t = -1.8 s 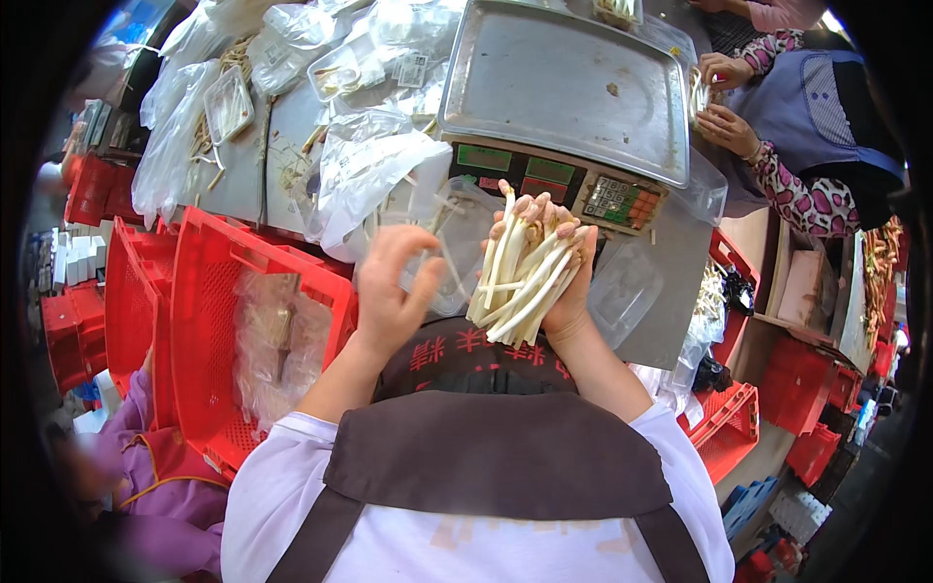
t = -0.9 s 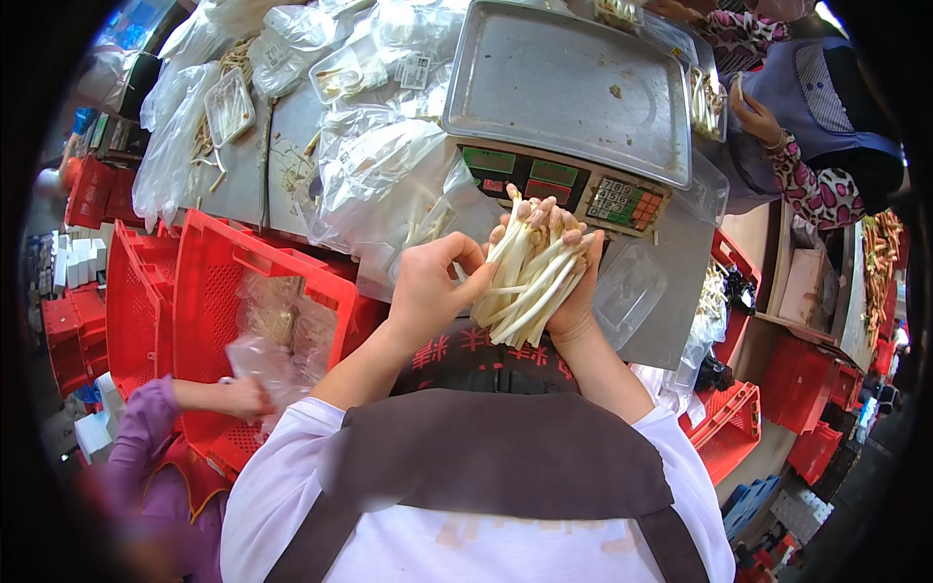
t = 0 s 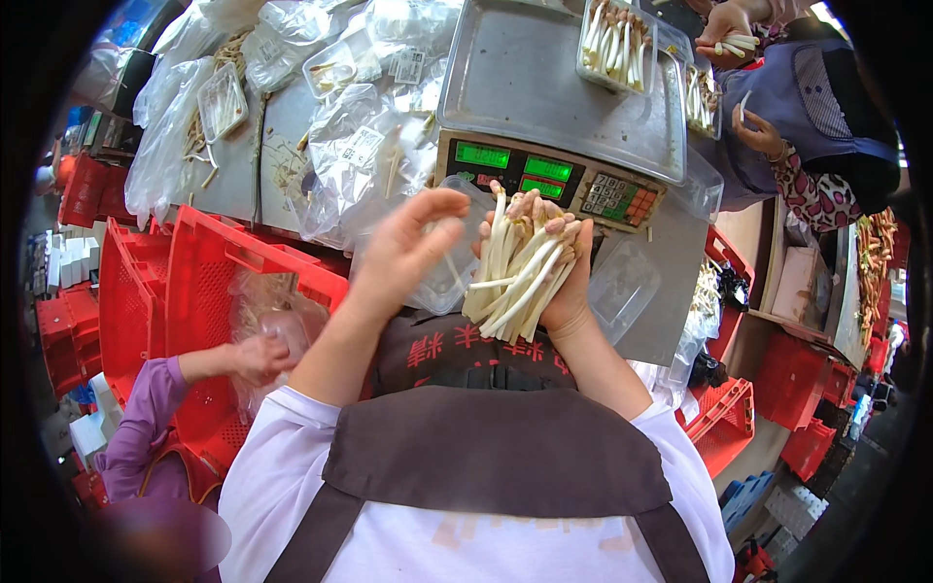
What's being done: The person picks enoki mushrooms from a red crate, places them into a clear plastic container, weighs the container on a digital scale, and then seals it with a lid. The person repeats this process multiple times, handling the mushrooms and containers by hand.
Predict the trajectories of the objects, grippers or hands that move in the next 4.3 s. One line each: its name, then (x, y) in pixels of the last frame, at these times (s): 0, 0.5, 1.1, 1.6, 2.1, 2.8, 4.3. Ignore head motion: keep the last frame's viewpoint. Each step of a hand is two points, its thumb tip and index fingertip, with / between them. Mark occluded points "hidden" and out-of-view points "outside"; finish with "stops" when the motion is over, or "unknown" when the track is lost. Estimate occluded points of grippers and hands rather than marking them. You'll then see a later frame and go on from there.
bunch of long white mushrooms: (522, 265) (507, 266) (501, 267) (496, 263) (492, 267) (506, 263) (517, 261)
left hand: (463, 232)/(454, 186) (501, 268)/(485, 205) (486, 252)/(478, 210) (480, 246)/(476, 214) (470, 250)/(466, 212) (506, 267)/(484, 204) (491, 232)/(485, 205)
right hand: (604, 216)/(510, 200) (533, 259)/(510, 225) (542, 252)/(510, 231) (520, 261)/(494, 237) (531, 263)/(493, 237) (532, 271)/(496, 242) (541, 262)/(495, 231)

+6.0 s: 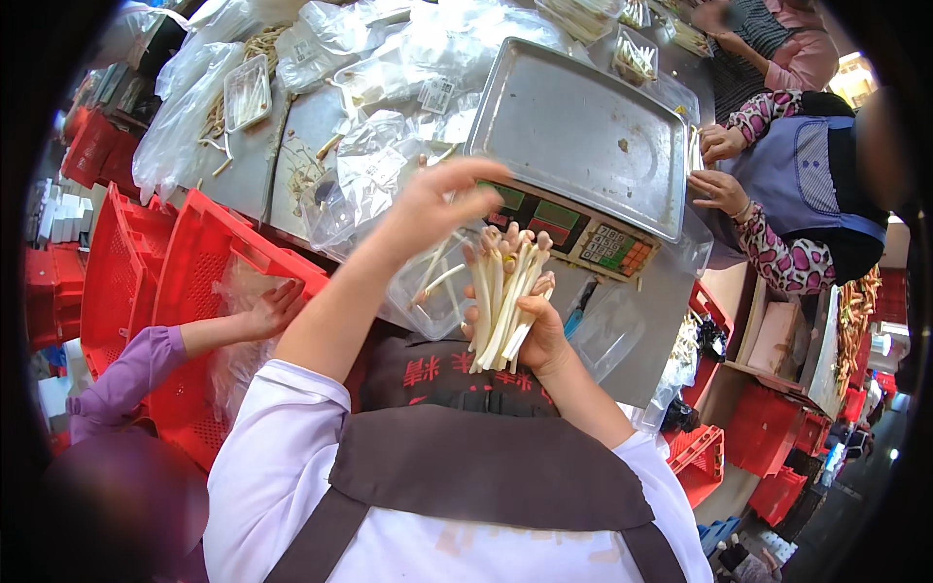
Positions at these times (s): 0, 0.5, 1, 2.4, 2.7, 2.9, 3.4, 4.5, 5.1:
single white mushroom with yellowish cap: hidden (519, 263) (516, 247) (416, 154) stops
single curved white mushroom: hidden hidden hidden (480, 283) (480, 286) (479, 280) (422, 168) (433, 144) (433, 144)
left hand: (467, 185)/(475, 151) (529, 222)/(532, 213) (512, 181)/(524, 184) (502, 254)/(490, 251) (499, 244)/(490, 250) (496, 237)/(489, 245) (385, 106)/(382, 103) (484, 284)/(481, 241) (471, 283)/(482, 252)
right hand: (525, 299)/(479, 273) (522, 305)/(472, 277) (533, 306)/(482, 273) (534, 309)/(477, 280) (535, 308)/(477, 279) (532, 305)/(477, 278) (531, 309)/(476, 279) (512, 310)/(502, 263) (519, 299)/(518, 265)

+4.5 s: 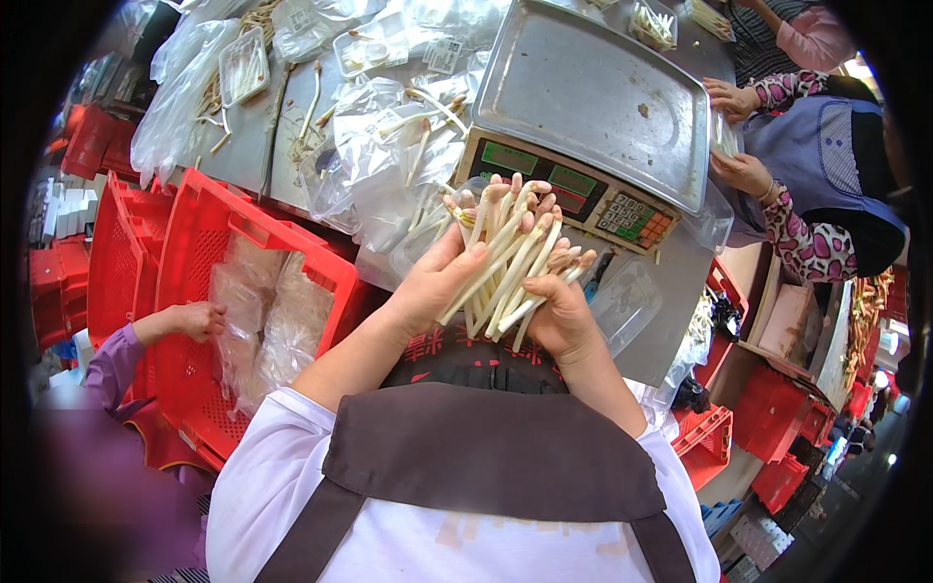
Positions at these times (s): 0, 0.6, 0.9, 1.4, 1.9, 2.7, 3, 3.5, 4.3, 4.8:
bunch of long white mushrooms: (509, 259) (509, 258) (507, 257) (503, 259) (497, 261) (550, 253) (537, 249) (477, 232) (497, 223) (530, 277)
clear plastic container: (432, 233) (432, 233) (432, 233) (432, 233) (432, 233) (432, 233) (432, 233) (432, 233) (480, 236) (502, 274)
left hand: (494, 255)/(491, 208) (480, 254)/(491, 220) (477, 255)/(490, 217) (483, 270)/(485, 223) (470, 271)/(482, 220) (550, 324)/(529, 242) (523, 308)/(510, 235) (463, 273)/(446, 214) (490, 270)/(479, 221) (512, 287)/(524, 258)
right hand: (524, 282)/(514, 232) (532, 271)/(531, 234) (534, 270)/(528, 240) (534, 270)/(524, 235) (530, 277)/(521, 231) (568, 256)/(545, 230) (558, 256)/(526, 228) (510, 238)/(485, 234) (551, 225)/(546, 215) (565, 288)/(559, 286)

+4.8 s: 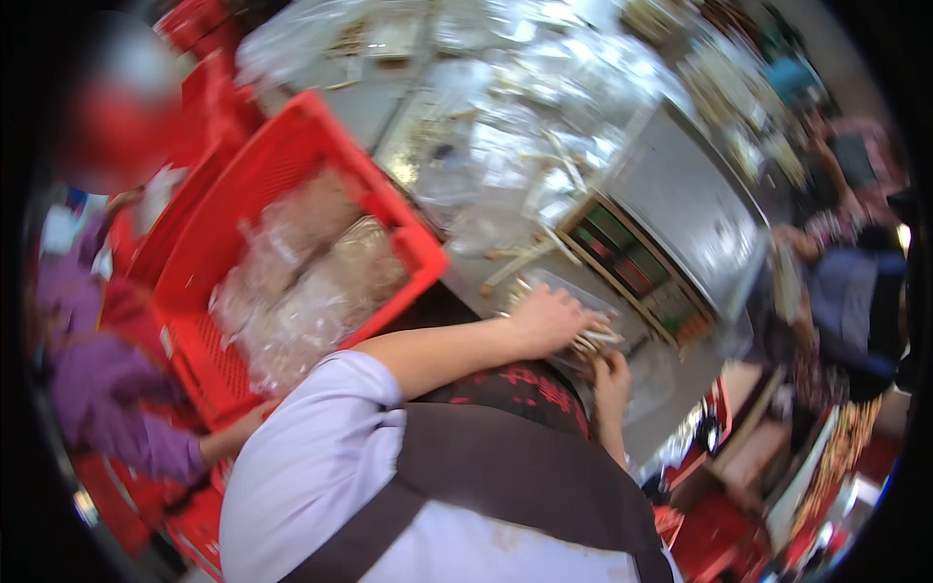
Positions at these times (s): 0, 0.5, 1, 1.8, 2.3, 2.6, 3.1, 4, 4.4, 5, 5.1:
bunch of long white mushrooms: (580, 332) (563, 327) (566, 329) (572, 327) (574, 324) (581, 330) (563, 324) (685, 212) stops
clear plastic container: (566, 321) (569, 325) (569, 321) (569, 321) (569, 321) (569, 321) (567, 321) (688, 206) stops
left hand: (563, 335)/(582, 314) (540, 284)/(548, 249) (553, 326)/(568, 285) (562, 337)/(578, 289) (574, 329)/(586, 290) (565, 318)/(581, 282) (531, 317)/(537, 265) (583, 220)/(590, 214) (552, 263)/(558, 264) (616, 219)/(629, 212) (611, 223)/(624, 216)
right hand: (601, 354)/(596, 350) (611, 351)/(626, 328) (573, 335)/(604, 306) (564, 343)/(596, 311) (568, 333)/(590, 309) (599, 333)/(617, 307) (604, 350)/(609, 335) (653, 332)/(649, 319) (662, 333)/(656, 322) (690, 235)/(707, 212) (715, 229)/(731, 202)

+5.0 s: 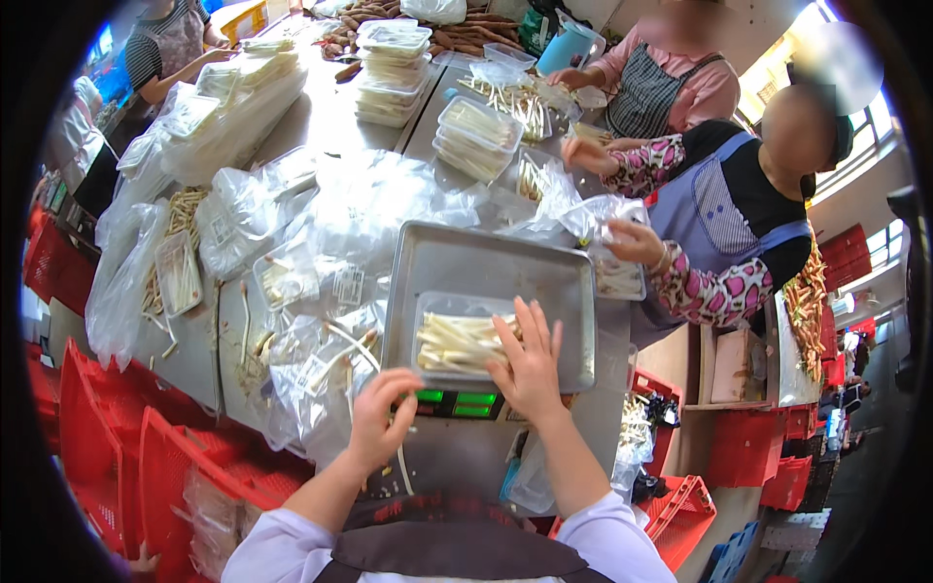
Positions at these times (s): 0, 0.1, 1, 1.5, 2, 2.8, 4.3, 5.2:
bunch of long white mushrooms: (465, 341) (465, 341) (465, 341) (465, 341) (465, 341) (478, 324) (475, 339) (475, 339)
single long white mushroom: hidden hidden (545, 186) (552, 212) (467, 318) stops
left hand: (411, 399)/(418, 386) (408, 406)/(415, 394) (351, 384)/(365, 370) (373, 384)/(384, 369) (375, 381)/(387, 373) (422, 301)/(425, 283) (357, 398)/(364, 384) (359, 421)/(367, 405)
right hand: (496, 351)/(502, 317) (514, 336)/(518, 298) (546, 200)/(557, 193) (545, 206)/(539, 211) (518, 307)/(509, 299) (548, 302)/(550, 277) (537, 206)/(544, 204) (558, 216)/(567, 212)

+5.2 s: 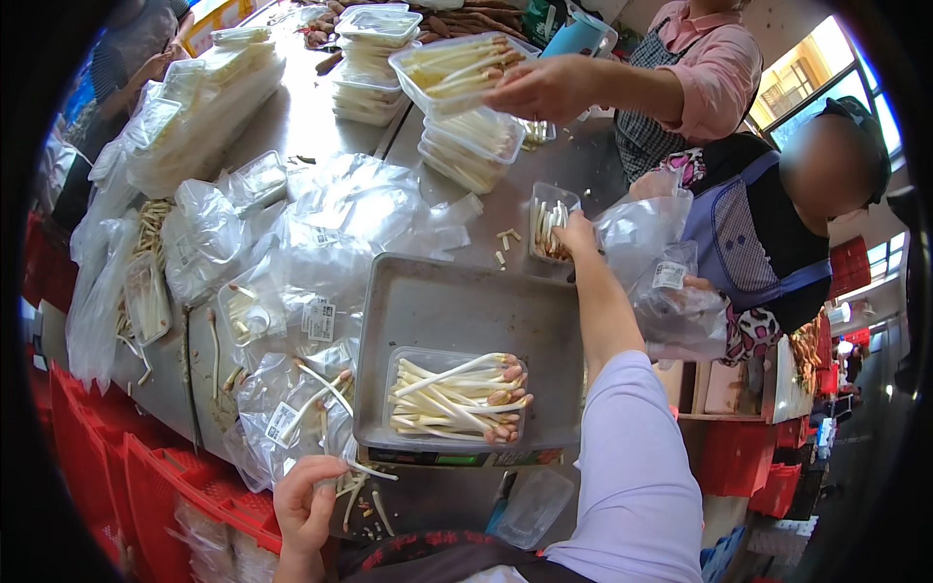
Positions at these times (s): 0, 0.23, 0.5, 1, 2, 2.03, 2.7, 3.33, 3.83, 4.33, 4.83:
bunch of long white mushrooms: (458, 398) (458, 398) (458, 398) (458, 398) (458, 398) (458, 398) (458, 398) (459, 414) (447, 535) (454, 552) (454, 552)
clear plastic container: (456, 396) (456, 396) (456, 396) (456, 396) (456, 396) (456, 396) (456, 396) (458, 397) (447, 514) (443, 517) (442, 508)
single long white mushroom: (450, 373) (450, 373) (450, 373) (450, 373) (450, 373) (450, 373) (450, 373) (457, 370) (440, 497) (441, 499) hidden
single short white mushroom: hidden hidden (553, 219) (561, 199) (490, 359) (492, 359) (598, 326) (541, 393) (519, 505) (559, 466) (536, 480)
left hand: (330, 489)/(337, 472) (331, 494)/(337, 476) (333, 493)/(340, 476) (344, 502)/(353, 485) (359, 544)/(362, 536) (359, 545)/(363, 536) (353, 532)/(357, 523) (399, 402)/(391, 346) (399, 534)/(384, 494) (402, 525)/(389, 492) (461, 527)/(465, 492)
right hand: (556, 228)/(566, 222) (555, 229)/(562, 226) (551, 234)/(560, 229) (557, 220)/(561, 217) (474, 361)/(478, 348) (475, 358)/(479, 346) (605, 348)/(600, 346) (546, 401)/(535, 407) (521, 514)/(513, 515) (564, 485)/(556, 486) (537, 495)/(533, 495)

